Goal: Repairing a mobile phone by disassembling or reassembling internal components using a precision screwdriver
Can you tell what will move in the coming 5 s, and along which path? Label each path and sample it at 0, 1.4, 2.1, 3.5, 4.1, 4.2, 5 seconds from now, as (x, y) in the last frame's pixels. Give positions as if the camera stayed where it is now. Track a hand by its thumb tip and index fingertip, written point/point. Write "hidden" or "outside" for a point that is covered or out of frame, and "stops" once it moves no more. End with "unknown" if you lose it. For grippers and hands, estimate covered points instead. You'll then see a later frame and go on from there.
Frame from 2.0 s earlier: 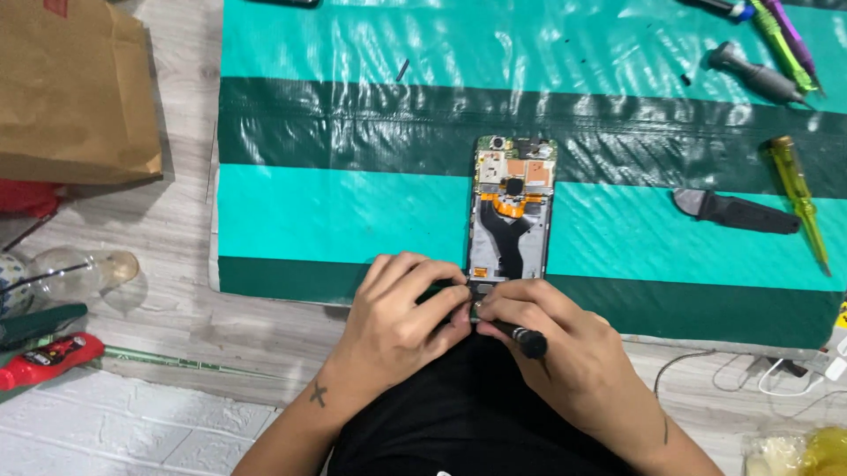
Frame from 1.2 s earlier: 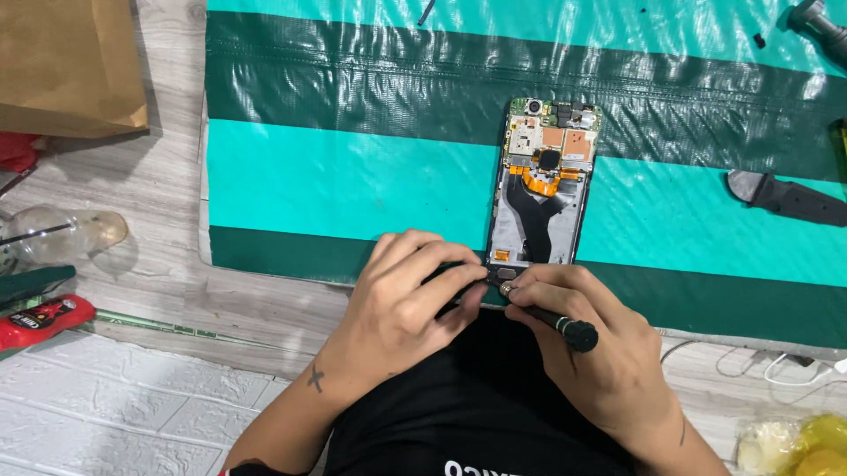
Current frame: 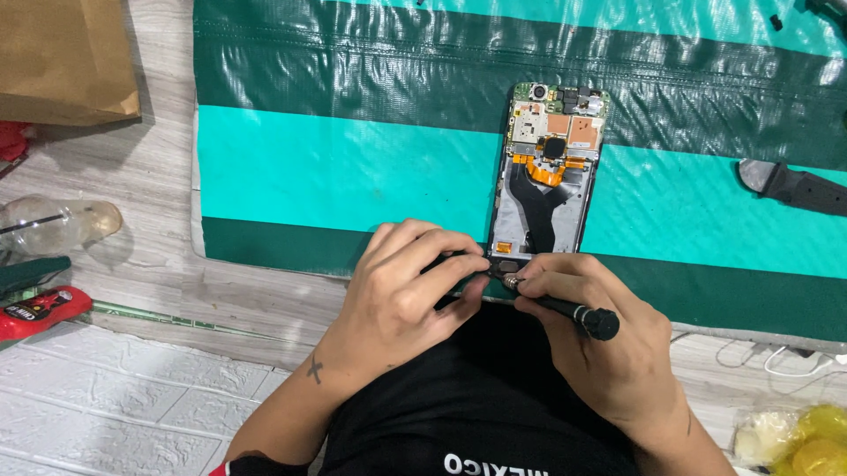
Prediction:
black precision screwdriver: (561, 307) (561, 310) (565, 308) (637, 314) (707, 358) (708, 360) (704, 367)
left hand: (486, 274)/(481, 268) (484, 274)/(483, 267) (486, 273)/(484, 267) (481, 275)/(483, 283) (545, 277)/(548, 279) stops
right hand: (531, 292)/(531, 287) (527, 293)/(527, 287) (531, 291)/(528, 287) (597, 305)/(602, 304) (636, 333)/(684, 343) (635, 337)/(685, 344) (617, 334)/(662, 354)

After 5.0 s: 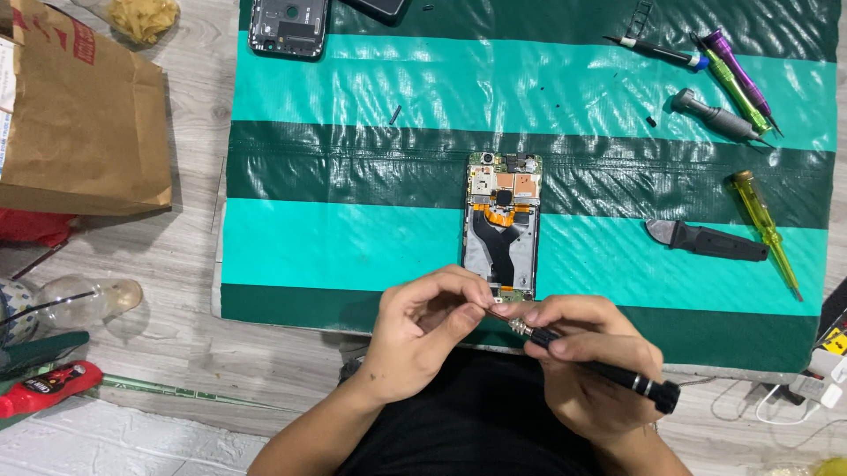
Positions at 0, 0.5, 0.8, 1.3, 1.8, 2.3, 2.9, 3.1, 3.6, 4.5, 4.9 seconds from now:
black precision screwdriver: (593, 362) (507, 324) (505, 324) (507, 319) (513, 315) (522, 314) (531, 316) (565, 326) (580, 362) (586, 369) (595, 371)
left hand: (481, 306)/(484, 307) (454, 304)/(455, 297) (447, 297)/(453, 294) (449, 301)/(452, 293) (451, 298)/(449, 292) (432, 291)/(437, 287) (435, 287)/(443, 287) (455, 295)/(459, 296) (471, 314)/(478, 317) (472, 316)/(482, 321) (483, 313)/(493, 317)
right hand: (536, 345)/(562, 354) (477, 316)/(484, 311) (481, 313)/(477, 308) (482, 305)/(479, 304) (485, 305)/(485, 302) (485, 310)/(496, 301) (490, 311)/(502, 303) (522, 321)/(546, 316) (541, 354)/(562, 352) (532, 356)/(562, 358) (540, 348)/(572, 356)

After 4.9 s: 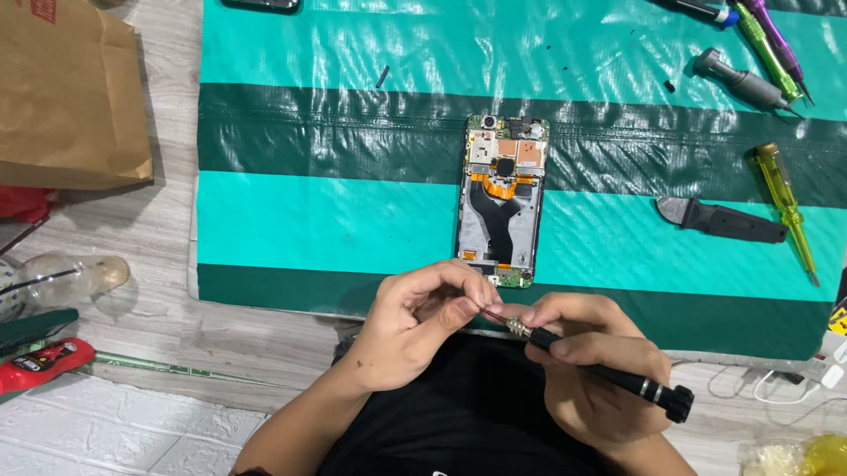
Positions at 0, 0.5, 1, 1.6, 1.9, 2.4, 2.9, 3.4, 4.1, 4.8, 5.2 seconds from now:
black precision screwdriver: (596, 366) (574, 353) (577, 345) (558, 349) (537, 354) (542, 337) (542, 332) (533, 343) (536, 349) (518, 330) (507, 315)
left hand: (474, 301)/(485, 304) (471, 288)/(478, 289) (467, 290)/(474, 286) (461, 297)/(463, 293) (463, 297)/(465, 291) (454, 295)/(453, 291) (453, 291)/(449, 289) (447, 288)/(446, 284) (437, 288)/(433, 286) (456, 289)/(451, 284) (453, 280)/(449, 276)
right hand: (536, 339)/(571, 350) (512, 327)/(518, 334) (517, 326)/(539, 325) (510, 324)/(518, 326) (501, 328)/(494, 329) (494, 324)/(499, 320) (497, 317)/(505, 310) (488, 322)/(489, 321) (487, 328)/(512, 331) (481, 309)/(486, 309) (480, 297)/(479, 293)

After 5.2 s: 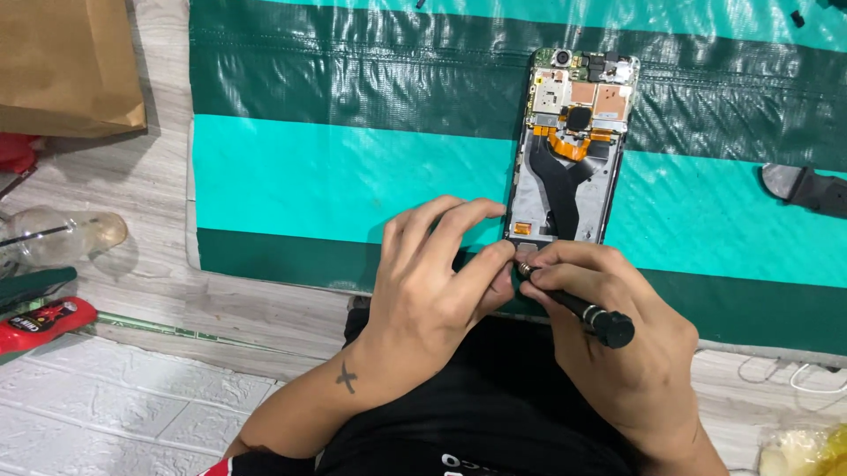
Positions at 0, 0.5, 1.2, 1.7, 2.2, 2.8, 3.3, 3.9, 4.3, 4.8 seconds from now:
black precision screwdriver: (578, 305) (576, 301) (582, 290) (638, 308) (637, 332) (598, 314) (577, 309) (582, 304) (585, 298) (591, 292)
left hand: (509, 259)/(503, 254) (508, 257)/(503, 251) (502, 258)/(498, 253) (506, 261)/(505, 263) (507, 271)/(509, 273) (517, 265)/(514, 259) (509, 253)/(512, 251) (507, 259)/(512, 250) (501, 255)/(505, 251) (500, 252)/(503, 248)
right hand: (542, 282)/(543, 277) (534, 274)/(541, 273) (545, 271)/(555, 268) (572, 294)/(615, 289) (568, 307)/(617, 311) (555, 287)/(557, 287) (546, 277)/(542, 276) (545, 273)/(546, 272) (546, 275)/(550, 272) (544, 274)/(554, 271)

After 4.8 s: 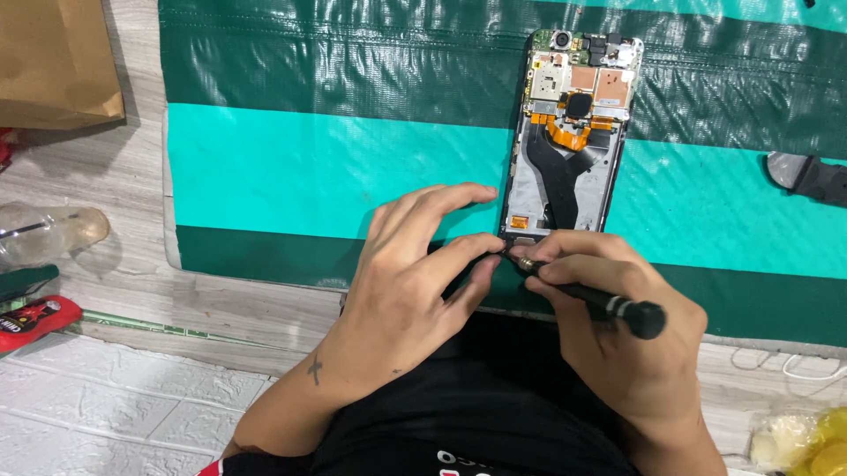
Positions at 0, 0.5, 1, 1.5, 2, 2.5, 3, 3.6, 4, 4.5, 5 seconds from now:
black precision screwdriver: (590, 295) (611, 290) (626, 283) (627, 287) (605, 294) (618, 290) (739, 358) (672, 466) (656, 427) (684, 457) (826, 403)
left hand: (494, 253)/(497, 249) (486, 266)/(505, 253) (498, 245)/(501, 246) (488, 253)/(504, 241) (493, 260)/(499, 251) (507, 255)/(497, 254) (523, 296)/(525, 302) (543, 322)/(547, 323) (547, 315)/(556, 308) (554, 326)/(555, 324) (540, 336)/(536, 326)
right hand: (541, 275)/(551, 273) (552, 274)/(582, 269) (568, 273)/(606, 269) (569, 274)/(601, 269) (545, 271)/(577, 273) (556, 272)/(587, 271) (671, 349)/(641, 354) (582, 347)/(572, 332) (577, 314)/(573, 323) (594, 352)/(593, 333) (766, 411)/(739, 371)

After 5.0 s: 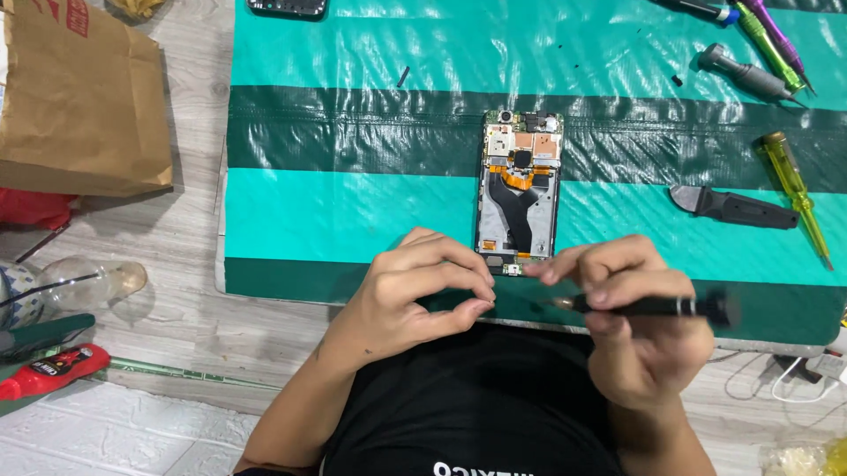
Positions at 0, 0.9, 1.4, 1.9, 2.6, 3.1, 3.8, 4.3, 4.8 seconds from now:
black precision screwdriver: (643, 307) (573, 317) (563, 317) (577, 319) (583, 334) (632, 339) (561, 342) (633, 273) (748, 268)
left hand: (490, 302)/(487, 297) (486, 288)/(478, 286) (481, 283)/(477, 282) (478, 291)/(476, 287) (478, 290)/(474, 288) (473, 317)/(466, 308) (508, 293)/(518, 278) (533, 217)/(538, 210) (533, 278)/(532, 277)
right hand: (609, 314)/(603, 300) (528, 315)/(541, 306) (511, 307)/(524, 299) (528, 316)/(547, 310) (538, 314)/(557, 323) (598, 335)/(616, 330) (524, 292)/(520, 287) (556, 222)/(541, 215) (669, 284)/(661, 259)

